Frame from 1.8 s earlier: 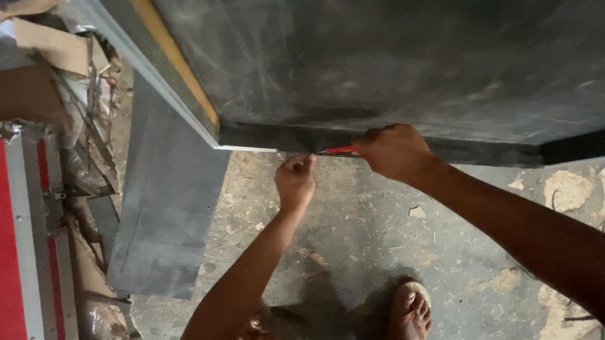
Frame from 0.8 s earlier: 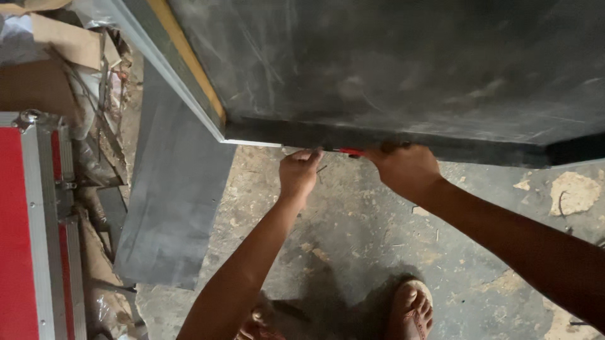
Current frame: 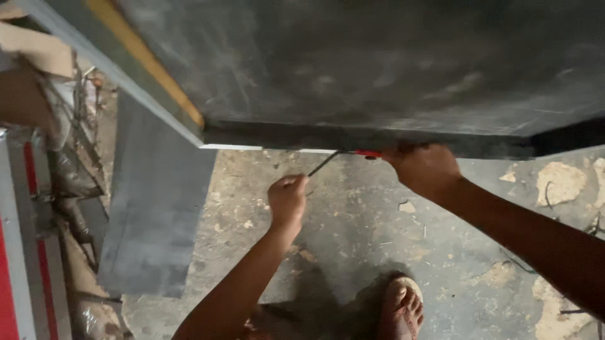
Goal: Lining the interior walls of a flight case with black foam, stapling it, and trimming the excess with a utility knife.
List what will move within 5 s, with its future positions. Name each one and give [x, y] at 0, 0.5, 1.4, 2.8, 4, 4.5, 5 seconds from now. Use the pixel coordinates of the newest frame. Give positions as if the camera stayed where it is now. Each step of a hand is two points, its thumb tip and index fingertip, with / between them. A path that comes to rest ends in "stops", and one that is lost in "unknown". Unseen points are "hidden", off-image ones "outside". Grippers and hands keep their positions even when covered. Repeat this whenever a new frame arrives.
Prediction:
red utility knife: [370, 154] [433, 157] [484, 161] [475, 159] [482, 163] [482, 161] [468, 159]
thin black foam offcut: [323, 164] [406, 168] outside outside outside outside outside
left hand: [309, 182]/[308, 183] [289, 211]/[290, 212] [350, 158]/[365, 162] [422, 176]/[414, 187] [446, 221]/[434, 228] stops
right hand: [395, 159]/[392, 162] [457, 165]/[448, 161] [505, 165]/[496, 164] [504, 168]/[488, 171] [504, 185]/[506, 189] [504, 164]/[514, 175] [489, 158]/[496, 166]

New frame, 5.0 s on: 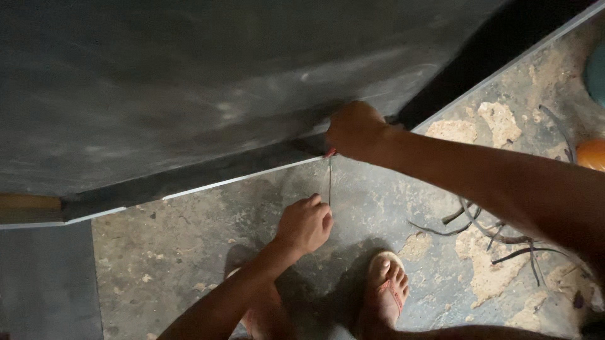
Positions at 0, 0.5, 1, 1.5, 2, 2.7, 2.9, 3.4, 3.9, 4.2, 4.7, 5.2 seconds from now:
red utility knife: [331, 152] [331, 156] [337, 154] [354, 150] [373, 143] [393, 174] [384, 170] [383, 157] [383, 146] [382, 139] [382, 141] [357, 149]
thin black foam offcut: [330, 184] [326, 185] [328, 189] [343, 195] [360, 205] [477, 183] [477, 183] [487, 140] [493, 129] [495, 129] [490, 138] [438, 199]
left hand: [329, 221]/[323, 224] [327, 219]/[321, 227] [327, 223]/[319, 231] [327, 233]/[319, 241] [323, 240]/[311, 251] [291, 252]/[288, 223] [378, 200]/[349, 188] [372, 160]/[397, 141] [373, 155]/[399, 140] [373, 156]/[399, 140] [374, 156]/[398, 141] [346, 164]/[370, 148]
right hand: [351, 146]/[358, 153] [355, 153]/[362, 159] [355, 148]/[362, 154] [375, 143]/[381, 152] [400, 135]/[404, 143] [402, 195]/[392, 193] [381, 201]/[378, 183] [400, 150]/[395, 147] [398, 143]/[394, 144] [399, 143]/[394, 142] [399, 142]/[394, 142] [403, 148]/[398, 148]

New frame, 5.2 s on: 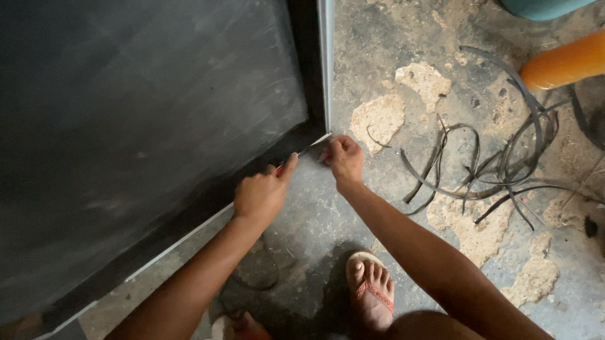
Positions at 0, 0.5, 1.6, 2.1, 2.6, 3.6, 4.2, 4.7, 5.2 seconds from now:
red utility knife: [281, 169] [264, 179] [285, 187] [291, 197] [236, 190] [258, 195] [334, 254] stops
foam-lined flight case shell: [147, 118] [147, 118] [147, 118] [147, 118] [147, 118] [147, 118] [147, 118] [147, 118] [139, 99]
thin black foam offcut: [269, 241] [266, 240] [267, 201] [265, 221] [276, 245] [454, 150] [439, 137] stops
left hand: [276, 187]/[294, 162] [259, 196]/[277, 174] [293, 212]/[276, 185] [307, 216]/[287, 190] [230, 208]/[235, 178] [255, 221]/[258, 186] [228, 316]/[225, 319] [295, 257]/[304, 209] unknown
right hand: [333, 146]/[329, 147] [338, 149]/[334, 150] [335, 148]/[330, 149] [324, 142]/[323, 147] [338, 166]/[340, 168] [447, 197]/[440, 184] [319, 270]/[318, 256] [343, 210]/[328, 212] [302, 210]/[293, 208]

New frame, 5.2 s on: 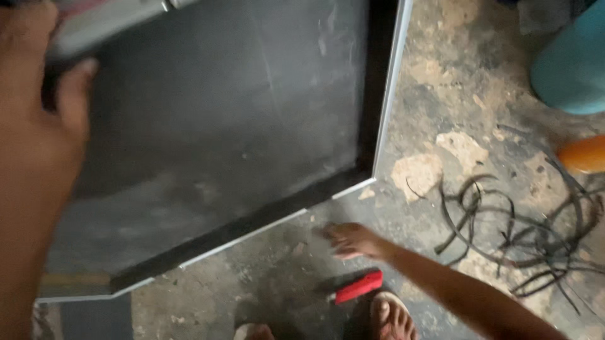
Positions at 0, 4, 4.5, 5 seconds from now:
wide black foam sheet: [96, 319] [389, 206] [374, 217] [420, 205]
right hand: [335, 237]/[326, 235] [410, 153]/[411, 152] [400, 160]/[403, 165] [416, 139]/[420, 125]

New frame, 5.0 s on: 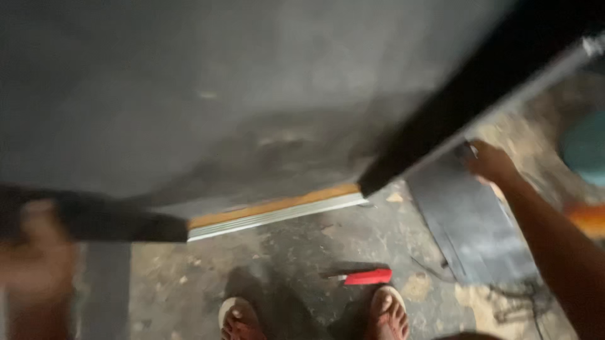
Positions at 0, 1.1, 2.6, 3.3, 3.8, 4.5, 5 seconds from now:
wide black foam sheet: [468, 217] [445, 210] stops
long black foam strip: hidden [121, 266] outside [242, 284] [305, 212] [299, 202] [301, 198]
right hand: [464, 160]/[469, 149] [262, 282]/[260, 268] outside/[186, 314] [286, 250]/[291, 263] [319, 219]/[321, 229] [306, 209]/[306, 217] [308, 204]/[309, 213]

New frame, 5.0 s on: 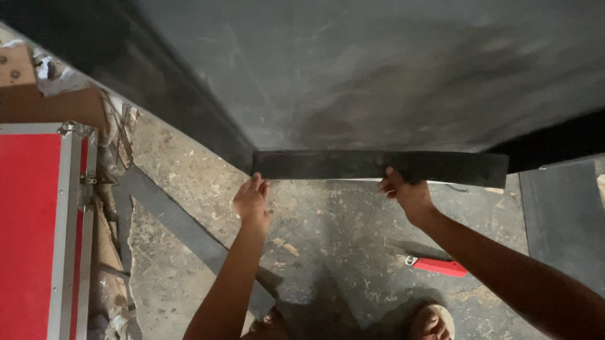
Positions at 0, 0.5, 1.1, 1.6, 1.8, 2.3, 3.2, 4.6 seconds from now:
long black foam strip: [380, 165] [378, 168] [380, 164] [380, 164] [380, 164] [380, 165] [371, 167] [366, 167]
left hand: [274, 191]/[254, 180] [259, 179]/[255, 176] [252, 182]/[259, 180] [249, 171]/[257, 177] [260, 170]/[271, 181] [270, 171]/[246, 180] [261, 170]/[237, 170] [271, 193]/[266, 172]
right hand: [388, 174]/[385, 184] [386, 176]/[383, 184] [388, 173]/[385, 182] [389, 171]/[384, 181] [388, 172]/[383, 182] [390, 173]/[385, 185] [393, 175]/[389, 189] [418, 174]/[402, 182]

